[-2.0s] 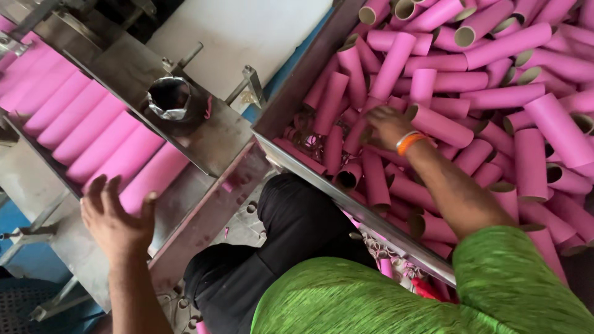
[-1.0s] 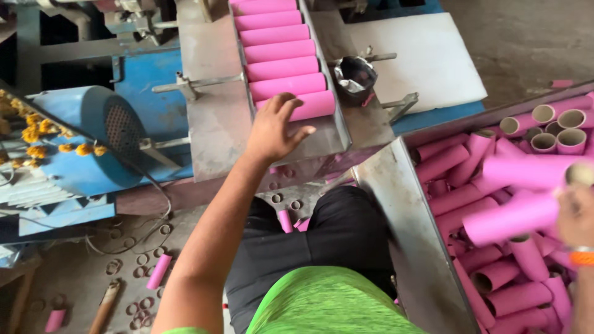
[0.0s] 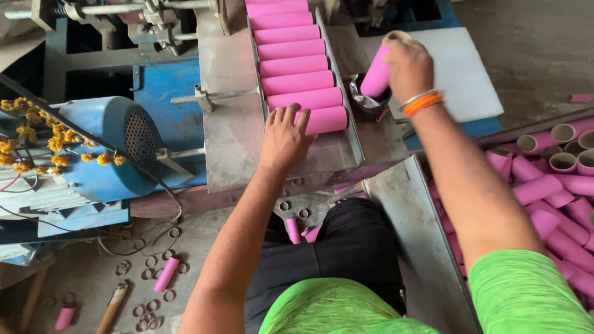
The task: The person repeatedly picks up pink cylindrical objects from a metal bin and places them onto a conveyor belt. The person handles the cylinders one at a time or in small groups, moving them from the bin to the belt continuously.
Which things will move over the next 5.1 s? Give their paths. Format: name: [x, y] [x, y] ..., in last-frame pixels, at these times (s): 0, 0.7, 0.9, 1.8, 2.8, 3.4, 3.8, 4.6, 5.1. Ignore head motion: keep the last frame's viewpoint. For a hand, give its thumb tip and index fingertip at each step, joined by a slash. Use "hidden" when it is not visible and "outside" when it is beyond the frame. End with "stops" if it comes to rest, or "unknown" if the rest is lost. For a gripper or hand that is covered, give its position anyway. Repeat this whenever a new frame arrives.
pink cardboard tube: [314, 122] [311, 108] [311, 108] [312, 100] [296, 71] [296, 71] [296, 71] hidden hidden
pink cardboard tube: [381, 69] [335, 129] [319, 141] [301, 122] [297, 91] [297, 91] [297, 91] hidden hidden
pair of pink cardboard tubes: hidden hidden hidden [479, 245] [448, 229] [505, 134] [312, 124] [307, 104] [303, 104]
left hand: [313, 138]/[307, 110] [331, 151]/[323, 115] [317, 156]/[312, 126] [313, 106]/[310, 91] [288, 133]/[284, 113] [322, 150]/[310, 113] [311, 155]/[308, 116] [299, 127]/[288, 102] [304, 141]/[297, 98]
right hand: [389, 50]/[389, 37] [364, 120]/[367, 109] [359, 138]/[363, 131] [490, 256]/[493, 254] [463, 218]/[462, 204] [563, 140]/[566, 138] [343, 109]/[348, 108] [479, 226]/[502, 215] [470, 228]/[485, 208]

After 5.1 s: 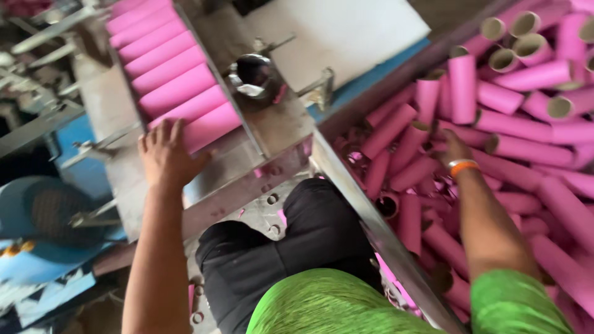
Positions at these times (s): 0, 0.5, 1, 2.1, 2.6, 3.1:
pair of pink cardboard tubes: [197, 119] [181, 117] [149, 109] hidden hidden hidden
pair of pink cardboard tubes: [415, 160] [417, 147] [204, 136] [204, 116] [197, 117] [170, 108]
pair of pink cardboard tubes: hidden hidden hidden [394, 123] [427, 128] [339, 105]
left hand: [212, 153]/[183, 117] [203, 141]/[170, 115] [204, 159]/[166, 115] [203, 142]/[180, 122] [198, 143]/[176, 123] [197, 139]/[172, 116]
right hand: [429, 155]/[437, 129] [441, 113]/[433, 108] [231, 106]/[232, 98] [391, 123]/[409, 93] [441, 105]/[443, 97] [388, 75]/[398, 51]

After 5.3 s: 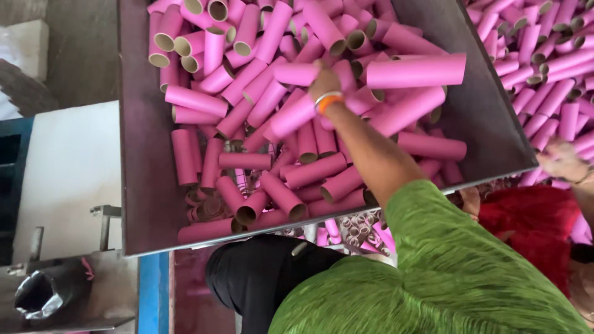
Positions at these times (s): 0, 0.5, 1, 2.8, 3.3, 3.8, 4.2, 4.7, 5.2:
pair of pink cardboard tubes: [295, 111] [123, 213] outside hidden outside outside hidden hidden hidden
pair of pink cardboard tubes: hidden hidden hidden [383, 83] [167, 212] outside outside outside outside
pair of pink cardboard tubes: hidden hidden hidden hidden hidden hidden hidden [295, 144] [271, 135]
right hand: [312, 78]/[311, 60] [133, 173]/[105, 146] [85, 311]/[74, 303] [410, 88]/[421, 78] [193, 175]/[179, 153] outside/[91, 329] [306, 121]/[314, 97] [301, 121]/[286, 111] [260, 115]/[250, 113]

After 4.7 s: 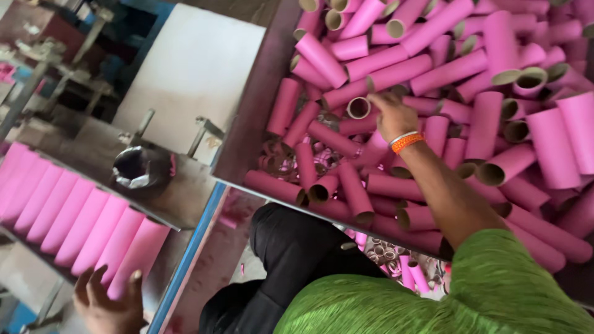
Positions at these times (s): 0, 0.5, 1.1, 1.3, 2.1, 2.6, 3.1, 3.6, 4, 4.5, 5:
pair of pink cardboard tubes: [128, 253] [96, 263] [52, 271] hidden hidden hidden hidden hidden hidden hidden hidden
pair of pink cardboard tubes: [367, 135] [340, 122] [129, 243] [95, 295] [105, 259] [126, 241] [120, 230] [74, 252] [18, 318] [18, 318] hidden
pair of pink cardboard tubes: hidden hidden hidden hidden hidden [290, 173] [289, 172] [281, 169] [257, 122] [163, 211] [139, 233]
left hand: [139, 270]/[105, 274] [137, 275]/[95, 277] [105, 281]/[76, 277] [131, 289]/[85, 283] [148, 276]/[111, 269] [143, 265]/[102, 268] [142, 264]/[105, 263] [131, 272]/[90, 273] [124, 284]/[84, 289] [125, 281]/[80, 272] [159, 265]/[122, 246]
right hand: [382, 114]/[372, 99] [345, 94]/[336, 88] [156, 177]/[144, 166] [139, 206]/[129, 195] [254, 141]/[254, 131] [324, 187]/[310, 172] [315, 193]/[298, 197] [295, 173]/[295, 170] [267, 96]/[257, 96] [169, 188]/[155, 186] [259, 148]/[251, 141]

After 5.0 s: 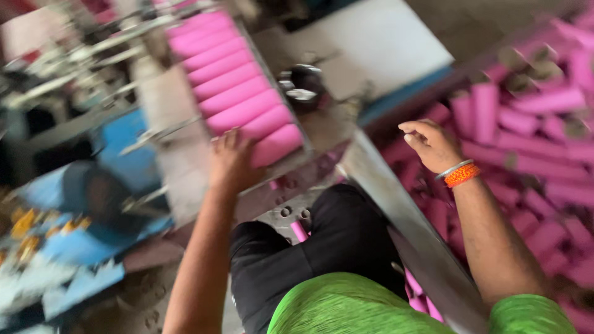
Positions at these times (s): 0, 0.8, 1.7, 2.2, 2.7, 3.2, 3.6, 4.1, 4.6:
pair of pink cardboard tubes: [269, 136] [264, 136] [244, 128] [234, 125] hidden hidden hidden hidden hidden
pair of pink cardboard tubes: hidden [401, 153] [472, 132] [291, 130] [257, 144] [266, 138] [265, 146] [259, 124] [248, 123]
pair of pink cardboard tubes: hidden hidden hidden hidden hidden [454, 170] [460, 179] [482, 193] [423, 92]
left hand: [267, 171]/[254, 137] [257, 152]/[233, 132] [235, 147]/[220, 136] [240, 145]/[224, 137] [265, 171]/[250, 156] [257, 148]/[241, 132] [251, 151]/[233, 139] [255, 154]/[237, 141] [254, 155]/[247, 148]
right hand: [406, 139]/[401, 129] [407, 166]/[410, 155] [500, 120]/[503, 120] [315, 102]/[312, 84] [336, 113]/[340, 107] [475, 195]/[480, 181] [432, 155]/[431, 151] [481, 174]/[480, 171] [473, 86]/[479, 77]

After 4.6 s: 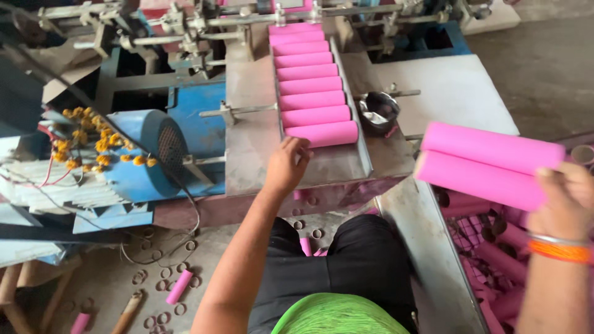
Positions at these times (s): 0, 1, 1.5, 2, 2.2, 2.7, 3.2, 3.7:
pair of pink cardboard tubes: [489, 165] [325, 152] [346, 147] [348, 148] [353, 134] [360, 125] [332, 115] [332, 115]
pair of pink cardboard tubes: hidden hidden hidden [468, 237] [457, 233] [469, 227] [530, 182] [355, 146]
left hand: [310, 155]/[307, 146] [300, 173]/[302, 159] [312, 151]/[307, 130] [302, 143]/[295, 132] [304, 145]/[296, 132] [314, 147]/[309, 130] [320, 148]/[314, 140] [333, 168]/[324, 144]
right hand: [539, 179]/[547, 174] [394, 150]/[404, 148] [504, 306]/[508, 300] [456, 217]/[453, 205] [446, 220]/[440, 208] [458, 230]/[451, 217] [568, 201]/[572, 194] [384, 132]/[386, 124]

